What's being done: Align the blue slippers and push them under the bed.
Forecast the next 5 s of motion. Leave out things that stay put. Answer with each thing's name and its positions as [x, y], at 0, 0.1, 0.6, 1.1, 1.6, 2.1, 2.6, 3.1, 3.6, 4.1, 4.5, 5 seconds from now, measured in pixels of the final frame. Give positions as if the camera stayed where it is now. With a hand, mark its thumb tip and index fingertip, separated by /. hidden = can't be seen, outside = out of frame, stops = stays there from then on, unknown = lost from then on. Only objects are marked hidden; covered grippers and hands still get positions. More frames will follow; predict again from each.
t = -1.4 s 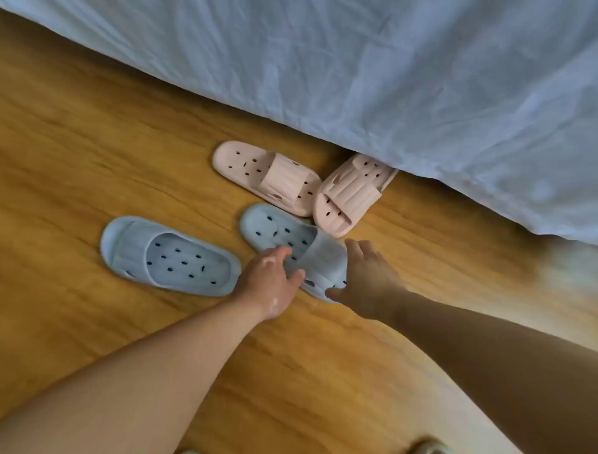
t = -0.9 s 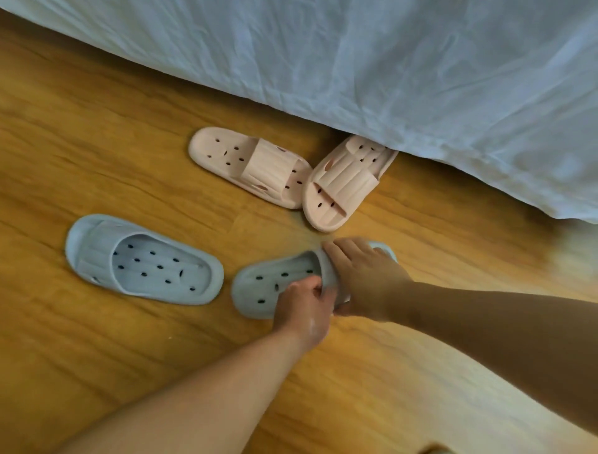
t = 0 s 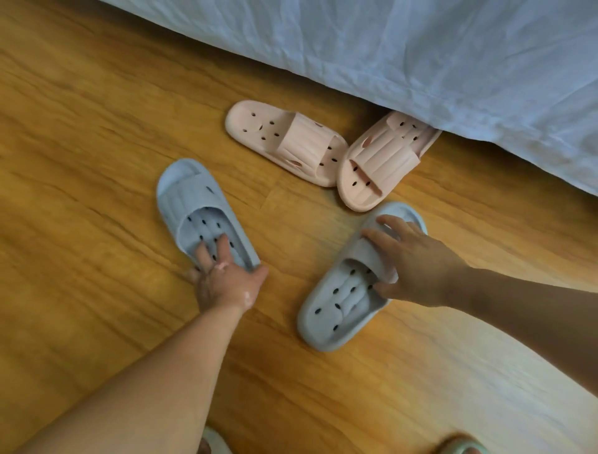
blue slipper: [206, 221] [244, 237] [319, 283] [400, 309] [485, 265] [504, 278] [552, 299] [575, 293] [578, 273] [576, 271] [571, 279] [567, 269]
blue slipper: [360, 276] [374, 282] [407, 301] [467, 332] [490, 339] [493, 348] [503, 346] [503, 271] [515, 247] [511, 239] [508, 247] [495, 238]
left hand: [267, 265]/[225, 238] [285, 300]/[256, 255] [306, 280]/[273, 237] [385, 292]/[393, 254] [461, 268]/[473, 222] [423, 308]/[449, 270] [526, 412]/[485, 357] [484, 284]/[503, 248] [517, 275]/[509, 211] [515, 266]/[505, 206] [509, 275]/[505, 214] [406, 276]/[377, 252]
right hand: [372, 287]/[361, 227] [386, 288]/[365, 229] [416, 299]/[412, 236] [475, 329]/[478, 264] [515, 325]/[564, 278] [502, 341]/[512, 275] [550, 373]/[566, 309] [546, 312]/outside [549, 299]/outside [544, 298]/outside [541, 308]/outside [525, 294]/[523, 265]

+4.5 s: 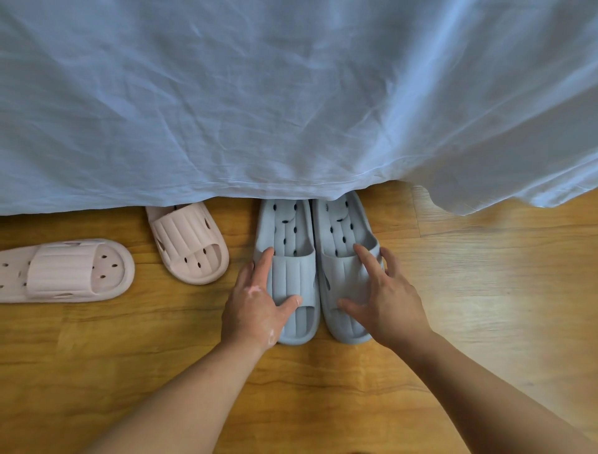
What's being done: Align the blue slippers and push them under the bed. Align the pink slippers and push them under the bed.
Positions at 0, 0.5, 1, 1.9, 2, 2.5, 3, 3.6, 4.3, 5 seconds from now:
blue slipper: [288, 266] [275, 265] stops
pink slipper: [50, 271] [50, 271] [53, 277] [117, 244] [95, 246] [132, 247] [155, 310] [148, 309] [144, 267] [141, 265]
pink slipper: [187, 236] [187, 236] [187, 238] [99, 400] [93, 403] [82, 397] [54, 324] [71, 322] [77, 277] [73, 273]
left hand: [299, 291]/[267, 242] [183, 366]/[171, 344] [67, 281]/[35, 248] [107, 254]/[102, 215] [85, 285]/[89, 266] [85, 414]/[114, 382] [50, 344]/[60, 330] [86, 347]/[53, 294] [92, 314]/[50, 268] [88, 304]/[48, 265]
right hand: [340, 301]/[358, 245] [273, 326]/[275, 292] [174, 249]/[153, 211] [83, 421]/[99, 377] [94, 333]/[102, 304] [142, 256]/[116, 225] [145, 333]/[143, 300] [140, 347]/[167, 287] [140, 298]/[161, 244] [136, 294]/[160, 242]

